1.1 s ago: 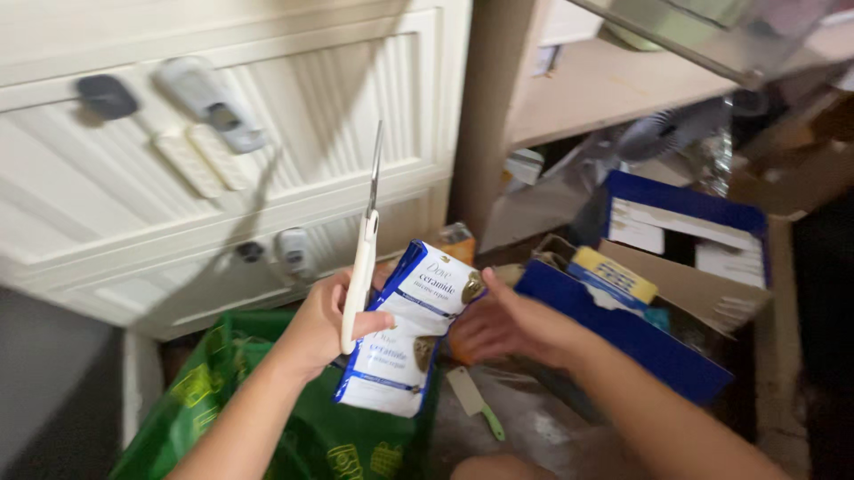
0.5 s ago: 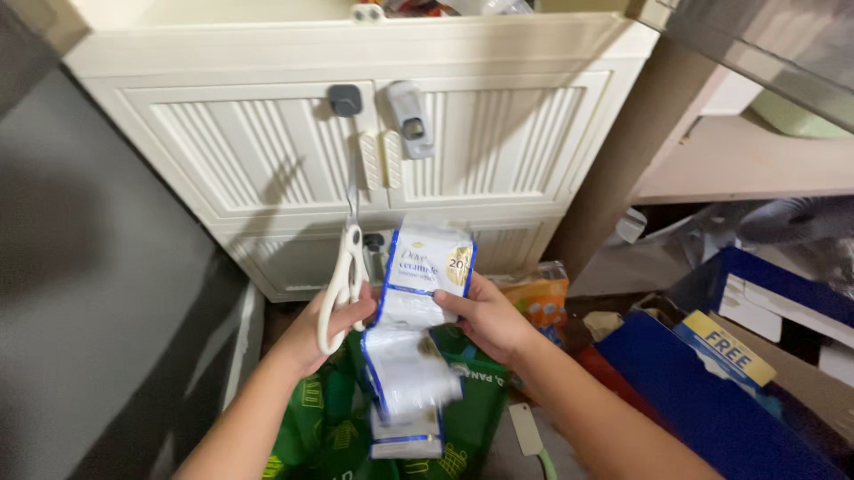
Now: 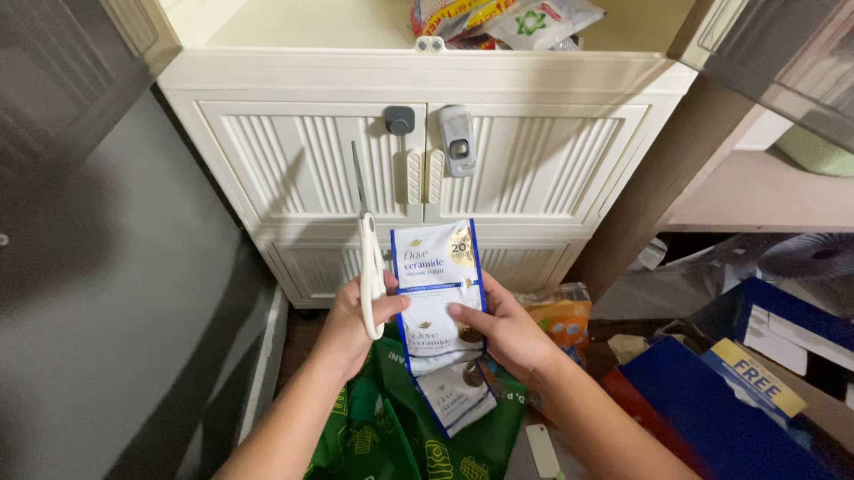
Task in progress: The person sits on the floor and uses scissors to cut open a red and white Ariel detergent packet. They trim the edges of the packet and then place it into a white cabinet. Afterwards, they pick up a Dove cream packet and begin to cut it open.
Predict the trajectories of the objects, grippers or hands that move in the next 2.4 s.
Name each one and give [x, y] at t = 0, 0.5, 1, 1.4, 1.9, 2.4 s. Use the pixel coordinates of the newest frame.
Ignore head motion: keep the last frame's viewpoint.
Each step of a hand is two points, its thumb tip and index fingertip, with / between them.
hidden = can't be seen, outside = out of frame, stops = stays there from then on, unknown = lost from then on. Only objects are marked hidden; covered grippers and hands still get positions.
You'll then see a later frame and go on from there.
white-handled scissors: [368, 243] [390, 255] [377, 344] [411, 362] stops
strip of white and blue Dove sachets: [439, 317] [466, 320] [508, 311] [493, 312] stops
left hand: [405, 300]/[395, 289] [407, 315]/[402, 304] [348, 399]/[353, 369] [376, 406]/[373, 377] [384, 391]/[371, 374] [380, 396]/[384, 370]
right hand: [453, 311]/[446, 276] [485, 335]/[475, 285] [521, 322]/[521, 266] [511, 341]/[502, 283] stops

